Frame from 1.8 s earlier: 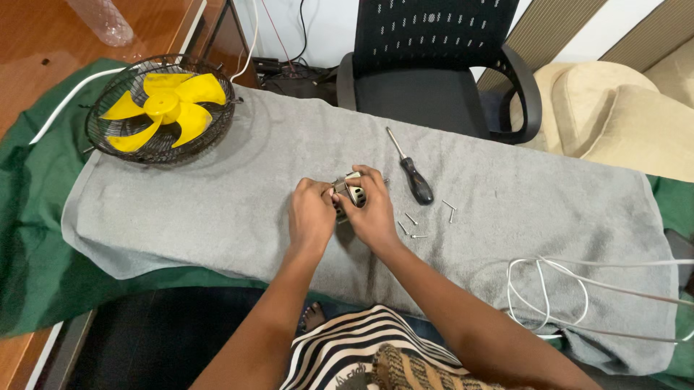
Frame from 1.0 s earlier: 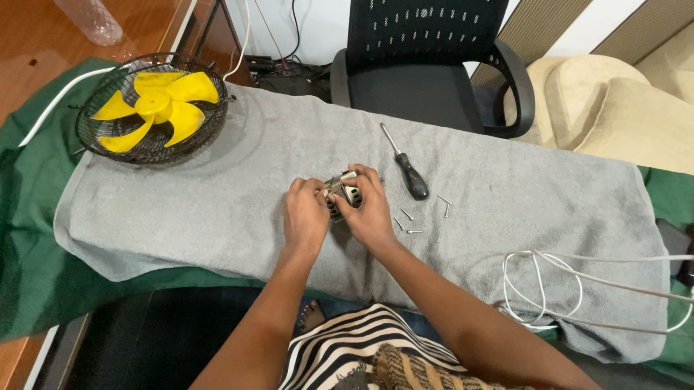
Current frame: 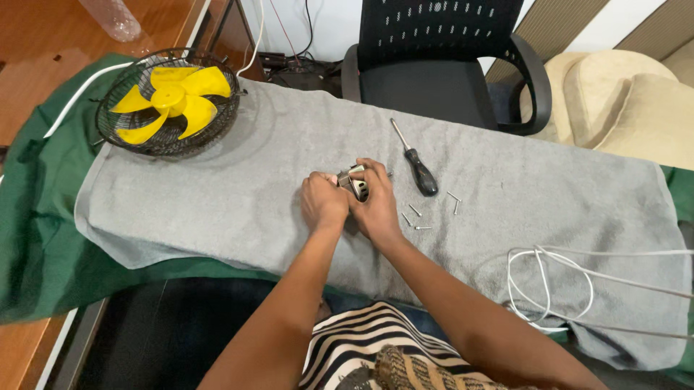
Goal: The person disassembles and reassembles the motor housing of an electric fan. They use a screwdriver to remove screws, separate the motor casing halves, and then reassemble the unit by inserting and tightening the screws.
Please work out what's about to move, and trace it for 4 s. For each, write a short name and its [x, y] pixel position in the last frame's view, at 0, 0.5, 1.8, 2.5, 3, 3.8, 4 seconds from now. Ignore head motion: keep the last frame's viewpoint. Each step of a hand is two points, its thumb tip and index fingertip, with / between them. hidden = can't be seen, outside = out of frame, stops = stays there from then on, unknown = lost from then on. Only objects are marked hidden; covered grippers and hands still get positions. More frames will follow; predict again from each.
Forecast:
metal fan motor: [354, 185] [350, 180] [350, 188] [354, 200] stops
left hand: [334, 179]/[329, 182] [332, 179]/[328, 183] [332, 178]/[331, 180] [338, 192]/[337, 194] [333, 192]/[336, 191] stops

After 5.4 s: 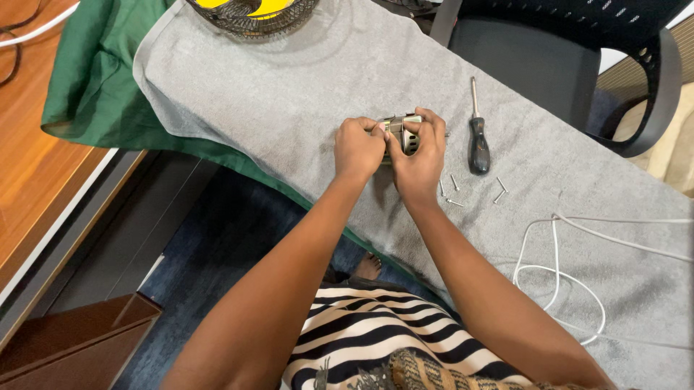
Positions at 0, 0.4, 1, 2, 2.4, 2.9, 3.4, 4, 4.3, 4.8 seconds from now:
left hand: [382, 126]/[381, 132] [384, 123]/[383, 129] [379, 126]/[378, 128] [379, 123]/[376, 124] [382, 126]/[376, 122] [377, 116]/[377, 123] [378, 119]/[376, 124] [383, 126]/[374, 124] [383, 122]/[382, 128] [380, 117]/[370, 120]

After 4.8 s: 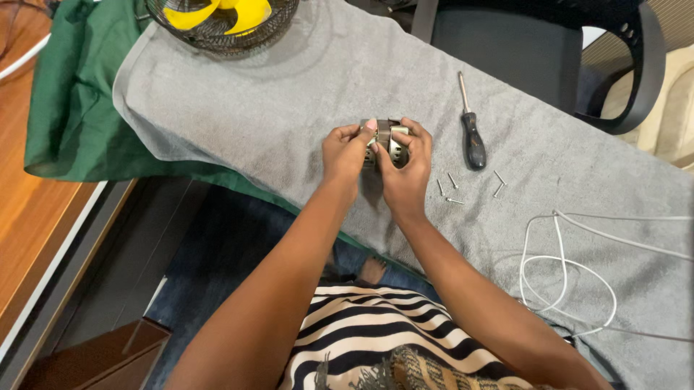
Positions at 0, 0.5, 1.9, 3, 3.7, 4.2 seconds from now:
black-handled screwdriver: [470, 122] [470, 122] [472, 123] [456, 134] [454, 127] [451, 125]
left hand: [372, 126]/[361, 129] [371, 124]/[362, 125] [362, 132]/[365, 126] [352, 134]/[355, 130] stops
right hand: [376, 148]/[391, 136] [376, 147]/[393, 133] [466, 162]/[482, 140] [487, 133]/[513, 124] [488, 121]/[518, 109] [518, 120]/[515, 111]

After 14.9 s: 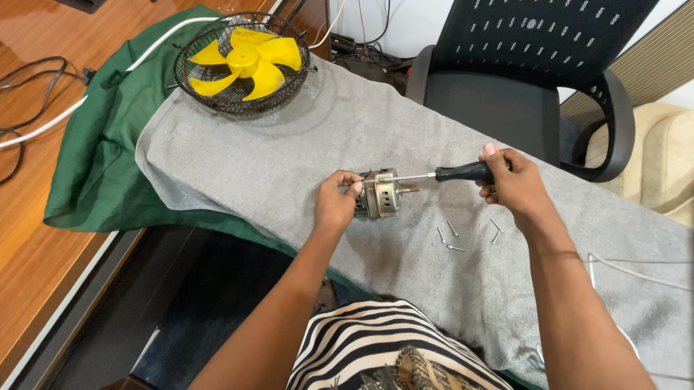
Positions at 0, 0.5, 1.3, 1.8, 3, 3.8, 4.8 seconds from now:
right hand: [485, 150]/[482, 161] [491, 162]/[485, 150] [489, 159]/[484, 165] [484, 157]/[484, 154] [488, 153]/[490, 152] [486, 167]/[488, 155] [491, 153]/[492, 138]

